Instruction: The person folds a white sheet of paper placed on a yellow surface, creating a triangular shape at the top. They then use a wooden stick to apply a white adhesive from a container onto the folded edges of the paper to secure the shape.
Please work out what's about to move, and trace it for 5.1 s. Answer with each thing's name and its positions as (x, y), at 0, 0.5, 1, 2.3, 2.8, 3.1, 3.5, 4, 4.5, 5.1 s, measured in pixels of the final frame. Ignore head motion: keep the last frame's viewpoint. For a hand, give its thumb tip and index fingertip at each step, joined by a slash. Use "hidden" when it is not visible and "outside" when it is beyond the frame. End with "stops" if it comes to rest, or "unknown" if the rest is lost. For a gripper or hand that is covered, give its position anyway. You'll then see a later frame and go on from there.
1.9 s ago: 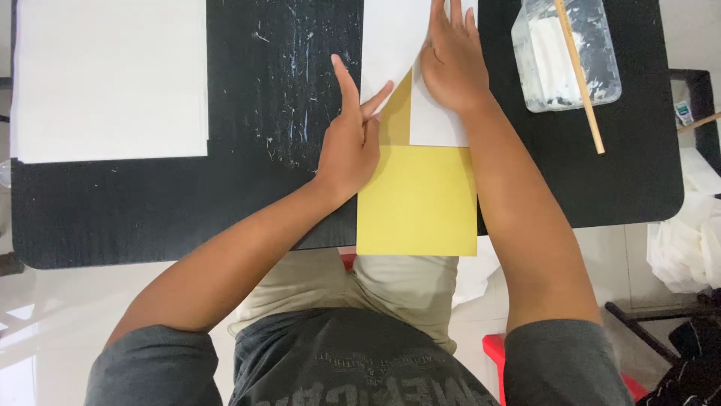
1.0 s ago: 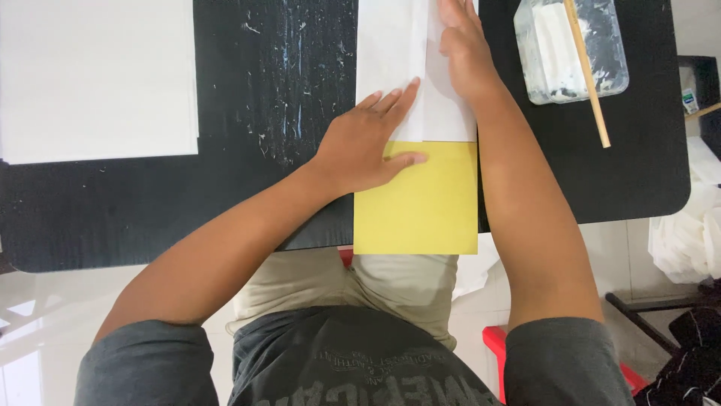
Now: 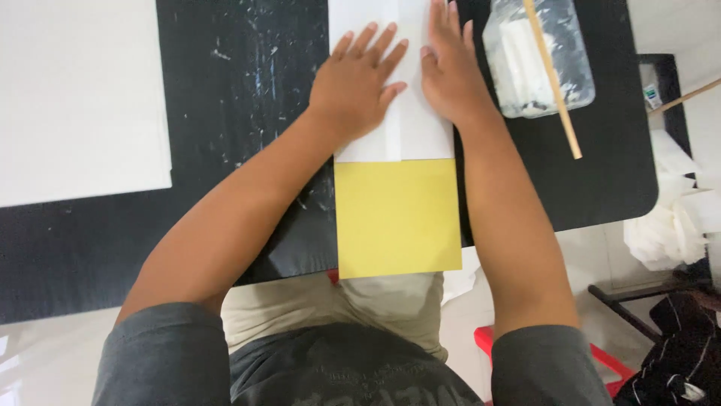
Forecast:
white paper sheet: (392, 77) (389, 77) (352, 74) (345, 78) (348, 81) (350, 80) (345, 77) (341, 62) (345, 68) (344, 68)
yellow cardboard template: (398, 218) (398, 218) (375, 218) (374, 215) (371, 218) (371, 218) (376, 217) (362, 206) stops
left hand: (403, 84)/(406, 40) (402, 94)/(399, 31) (337, 223)/(342, 173) (369, 211)/(373, 158) (351, 50)/(348, 5) (362, 82)/(359, 31) (354, 231)/(366, 179) (326, 156)/(306, 151) (318, 37)/(298, 14) (324, 39)/(296, 16)
right hand: (429, 46)/outside (422, 46)/(427, 0) (382, 43)/(382, 1) (378, 40)/outside (379, 44)/(375, 3) (380, 44)/(374, 4) (376, 45)/outside (358, 25)/outside (368, 27)/(375, 16) (360, 35)/(373, 15)

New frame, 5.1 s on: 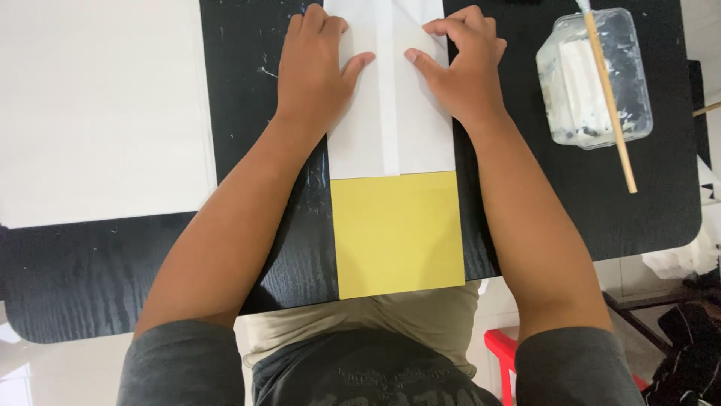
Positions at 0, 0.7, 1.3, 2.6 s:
left hand: (370, 54)/(343, 30) (366, 52)/(343, 32) (364, 50)/(358, 29) (382, 100)/(378, 100)
right hand: (409, 53)/(424, 32) (412, 53)/(432, 35) (413, 51)/(417, 27) (413, 78)/(406, 40)

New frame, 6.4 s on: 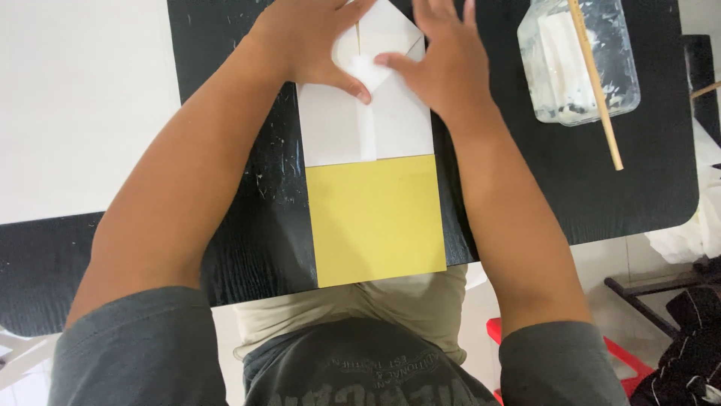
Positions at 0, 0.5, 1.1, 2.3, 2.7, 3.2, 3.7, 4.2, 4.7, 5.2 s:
white paper sheet: (364, 79) (364, 80) (362, 76) (362, 74) (362, 78) (363, 75) (362, 79) (361, 79) (362, 79) (365, 95)
right hand: (376, 57)/outside (372, 64)/outside (357, 88)/(379, 8) (358, 92)/(379, 4) (399, 51)/(382, 6) (385, 70)/(364, 32) (360, 87)/(355, 76) (359, 81)/(358, 82) (358, 72)/(359, 71) (365, 84)/(367, 86)

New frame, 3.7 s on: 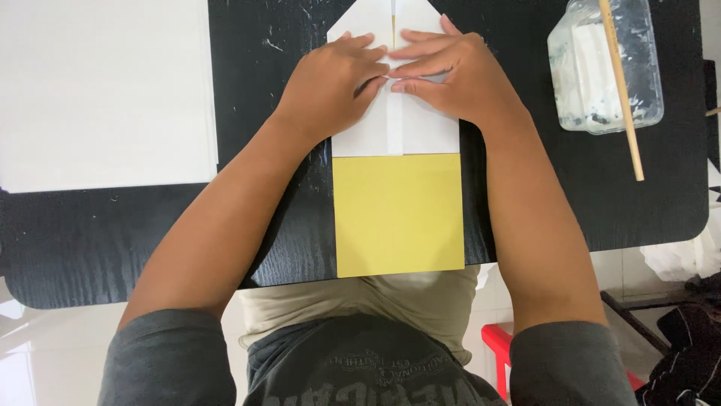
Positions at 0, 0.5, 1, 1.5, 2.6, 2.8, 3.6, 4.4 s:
white paper sheet: (394, 77) (395, 76) (395, 76) (397, 93) (397, 94) (397, 94) (392, 87) (398, 95)
yellow cardboard template: (398, 214) (398, 214) (398, 214) (398, 214) (398, 214) (398, 214) (390, 235) (409, 238)
left hand: (380, 78)/(389, 71) (383, 81)/(390, 75) (385, 74)/(374, 21) (389, 94)/(387, 65) (388, 67)/(387, 65) (387, 75)/(393, 61) (382, 62)/(364, 22) (383, 57)/(357, 48)
right hand: (393, 84)/(389, 73) (394, 79)/(392, 79) (393, 69)/(394, 69) (398, 82)/(400, 84) (400, 40)/(400, 35) (434, 28)/(438, 19) (398, 67)/(435, 15) (397, 61)/(423, 9)

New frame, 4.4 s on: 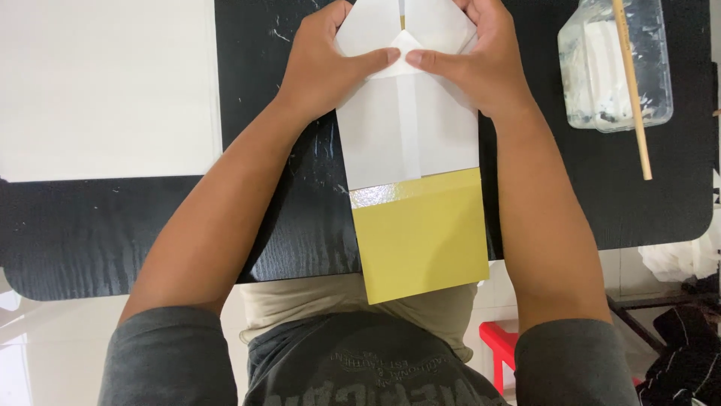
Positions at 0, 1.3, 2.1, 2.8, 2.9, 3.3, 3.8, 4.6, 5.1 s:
white paper sheet: (408, 90) (409, 99) (411, 105) (392, 125) (385, 132) (379, 142) (383, 145) (409, 113) (394, 131)
yellow cardboard template: (419, 235) (432, 240) (429, 245) (430, 259) (424, 264) (420, 273) (428, 272) (440, 263) (441, 271)
left hand: (394, 51)/(367, 41) (397, 79)/(392, 19) (398, 92)/(397, 16) (391, 54)/(382, 50) (387, 57)/(373, 60) (385, 60)/(384, 61) (389, 59)/(386, 66) (379, 35)/(390, 32) (386, 45)/(395, 39)
right hand: (408, 55)/(436, 3) (423, 60)/(429, 9) (404, 57)/(433, 23) (375, 86)/(400, 26) (365, 96)/(389, 32) (356, 112)/(378, 56) (358, 109)/(400, 82) (393, 67)/(430, 52) (373, 90)/(402, 68)

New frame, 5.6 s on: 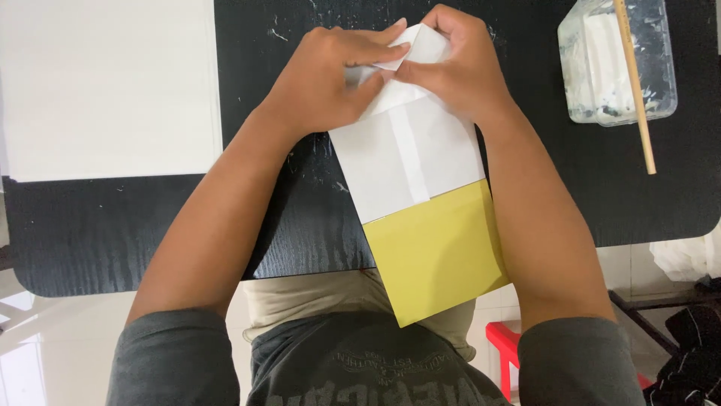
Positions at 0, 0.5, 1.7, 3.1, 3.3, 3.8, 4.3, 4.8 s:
white paper sheet: (403, 122) (404, 119) (399, 123) (388, 133) (390, 128) (392, 127) (388, 131) (425, 77)
yellow cardboard template: (435, 251) (435, 249) (435, 250) (432, 257) (432, 254) (433, 254) (432, 256) (424, 224)
left hand: (377, 69)/(409, 49) (394, 56)/(396, 40) (391, 76)/(396, 54) (379, 81)/(385, 78) (371, 90)/(376, 82) (373, 75)/(380, 75) (381, 67)/(388, 64) (398, 52)/(392, 21)
right hand: (387, 68)/(423, 54) (395, 64)/(423, 47) (396, 47)/(416, 49) (374, 80)/(397, 57) (378, 75)/(404, 56) (379, 78)/(405, 56) (373, 82)/(397, 58) outside

